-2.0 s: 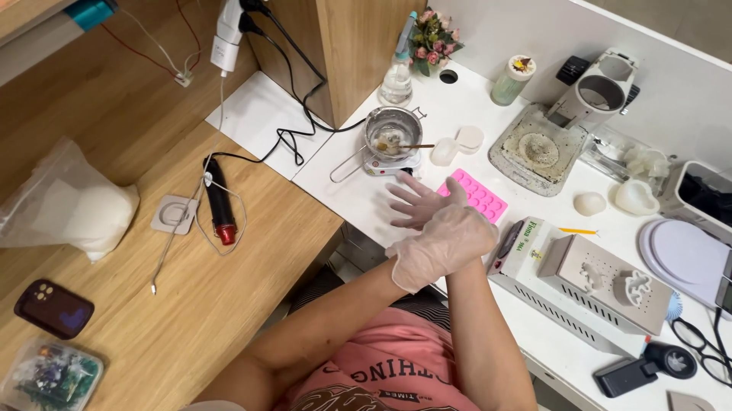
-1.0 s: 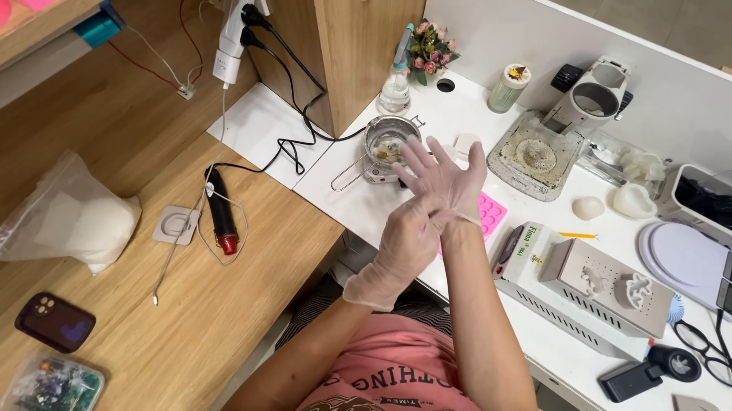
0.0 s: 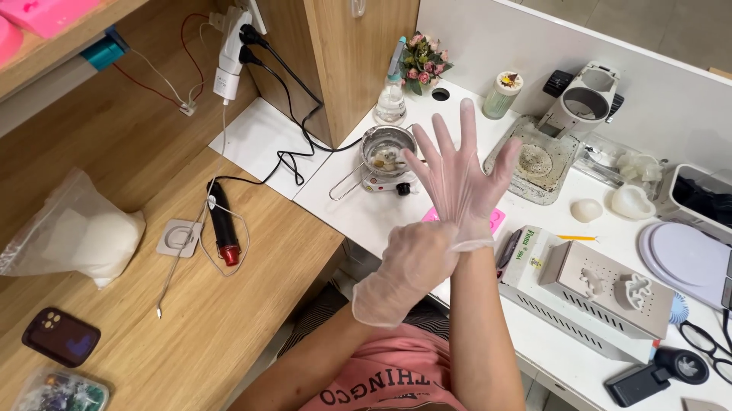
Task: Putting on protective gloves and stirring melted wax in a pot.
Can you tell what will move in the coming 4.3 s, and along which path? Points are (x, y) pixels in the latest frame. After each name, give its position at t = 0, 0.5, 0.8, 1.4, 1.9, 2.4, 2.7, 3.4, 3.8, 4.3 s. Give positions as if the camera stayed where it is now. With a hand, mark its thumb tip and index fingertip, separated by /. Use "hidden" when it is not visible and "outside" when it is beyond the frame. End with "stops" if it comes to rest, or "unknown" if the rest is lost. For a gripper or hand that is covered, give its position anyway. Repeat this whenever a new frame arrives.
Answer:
gold stirring spoon: (397, 161) (397, 161) (397, 161) (397, 161) (379, 142) (395, 129) (401, 127) (389, 133) stops
left hand: (464, 241)/(447, 243) (445, 287)/(445, 279) (454, 229)/(469, 225) (377, 232)/(371, 244) (354, 185)/(341, 169) (354, 187)/(348, 169) (357, 186)/(350, 169) (357, 190)/(349, 172) stops
right hand: (523, 141)/(462, 98) (513, 130)/(467, 93) (486, 120)/(436, 86) (422, 161)/(446, 153) (397, 144)/(393, 143) (414, 142)/(407, 138) (417, 134)/(412, 139) (403, 141)/(398, 143) (415, 135)/(404, 132) (412, 143)/(414, 139)

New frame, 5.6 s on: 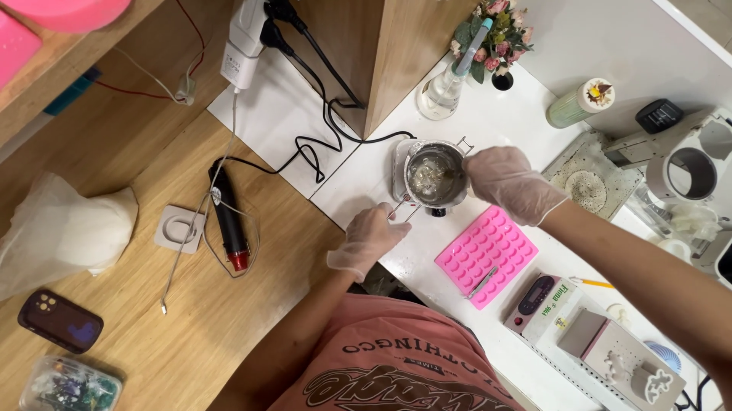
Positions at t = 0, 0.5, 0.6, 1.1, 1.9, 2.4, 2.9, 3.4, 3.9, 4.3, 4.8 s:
gold stirring spoon: (455, 172) (458, 167) (461, 173) (465, 184) (463, 199) (469, 182) (454, 167) stops
left hand: (408, 227)/(389, 215) (427, 218)/(423, 237) (429, 220)/(425, 239) (433, 218)/(426, 239) (437, 220)/(429, 239) (434, 217)/(422, 237) (429, 215)/(423, 235) (426, 213)/(417, 230) stops
right hand: (480, 174)/(480, 175) (482, 176)/(483, 168) (480, 181)/(483, 174) (484, 197)/(488, 188) (475, 217)/(482, 214) (501, 192)/(490, 182) (486, 195)/(483, 195) (468, 204)/(463, 205) stops

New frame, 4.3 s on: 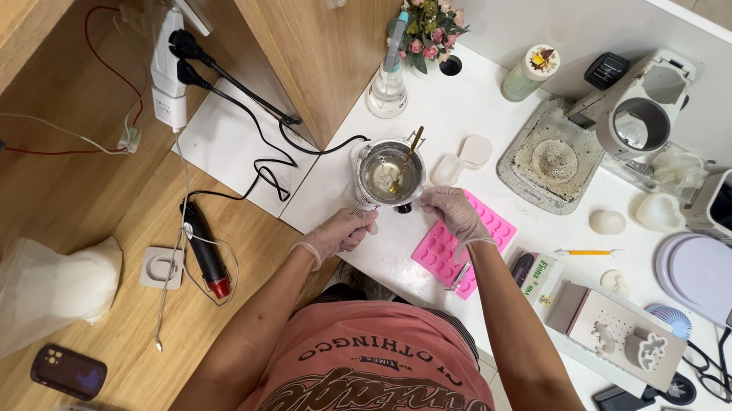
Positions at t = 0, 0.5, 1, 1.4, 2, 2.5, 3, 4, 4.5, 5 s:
left hand: (375, 211)/(369, 230) (376, 210)/(369, 229) (375, 211)/(368, 229) (376, 211)/(369, 229) (375, 211)/(368, 230) (374, 210)/(368, 229) (373, 212)/(368, 230) (376, 212)/(370, 230) (374, 215)/(366, 218) (368, 214)/(348, 203)
right hand: (426, 197)/(422, 198) (426, 196)/(422, 197) (425, 197)/(421, 197) (427, 196)/(423, 197) (424, 195)/(421, 197) (415, 190)/(426, 187) (429, 180)/(432, 183) (419, 185)/(419, 190) (415, 145)/(425, 113) (418, 177)/(411, 174)

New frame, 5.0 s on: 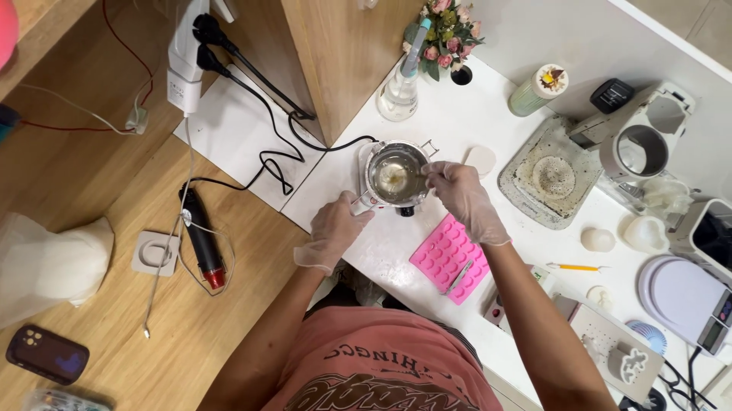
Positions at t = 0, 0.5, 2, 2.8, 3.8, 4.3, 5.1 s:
gold stirring spoon: (419, 175) (416, 180) (424, 181) (414, 174) (403, 181) (406, 183) (423, 172)
left hand: (374, 214)/(354, 202) (364, 218)/(340, 192) (343, 210)/(329, 190) (348, 212)/(335, 192) (343, 197)/(336, 183) (377, 182)/(393, 171) (379, 184)/(378, 172)
right hand: (427, 181)/(420, 178) (436, 176)/(427, 176) (435, 185)/(427, 185) (440, 180)/(430, 176) (436, 182)/(426, 180) (440, 184)/(431, 182) (451, 185)/(442, 177)

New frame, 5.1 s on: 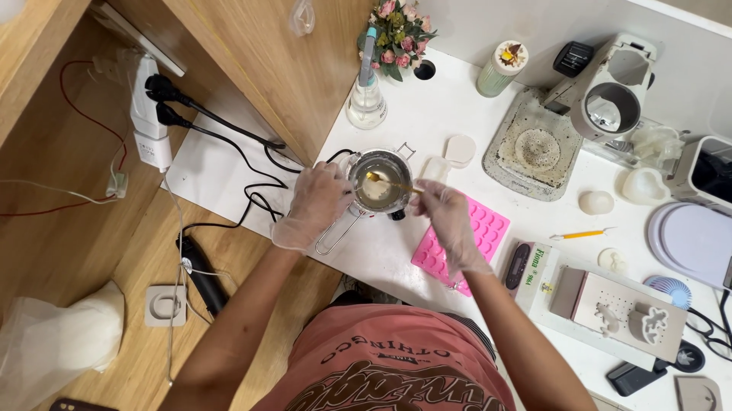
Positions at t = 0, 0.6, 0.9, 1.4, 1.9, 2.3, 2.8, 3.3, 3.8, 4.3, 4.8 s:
gold stirring spoon: (396, 184) (379, 207) (380, 202) (382, 205) (383, 194) (376, 206) (388, 191) (367, 182) (370, 191) stops
left hand: (353, 206)/(350, 194) (353, 205)/(346, 196) (354, 205)/(346, 196) (352, 201)/(345, 193) (353, 202)/(346, 195) (354, 201)/(346, 192) (358, 184)/(350, 180) (370, 166)/(360, 166) (364, 158)/(360, 159) (345, 158)/(358, 155) (305, 228)/(315, 224)
right hand: (422, 193)/(413, 185) (402, 220)/(393, 215) (408, 214)/(399, 205) (405, 213)/(397, 206) (405, 208)/(397, 196) (398, 220)/(392, 210) (409, 194)/(407, 188) (373, 173)/(370, 170) stops

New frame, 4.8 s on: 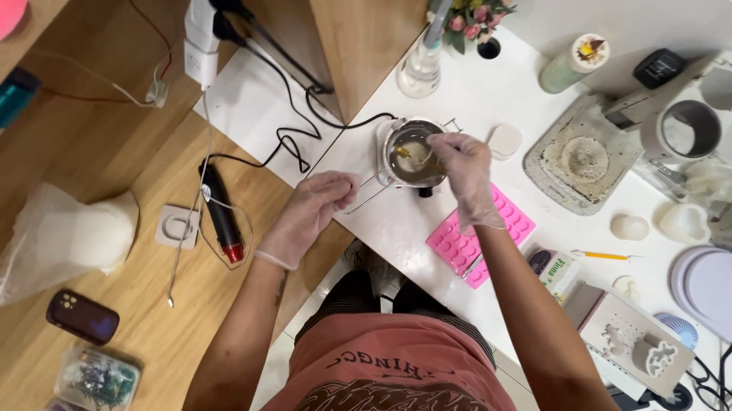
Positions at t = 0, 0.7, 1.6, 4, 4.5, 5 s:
thin white wick string: (429, 155) (424, 155) (412, 156) (451, 157) (450, 176) hidden
left hand: (350, 185)/(359, 183) (291, 198)/(300, 197) (283, 203)/(291, 200) (382, 276)/(384, 282) (425, 214)/(423, 204) (457, 169)/(465, 163)
right hand: (432, 142)/(429, 142) (436, 145)/(435, 143) (427, 139)/(424, 141) (466, 149)/(461, 144) (462, 165)/(455, 159) (470, 174)/(469, 162)

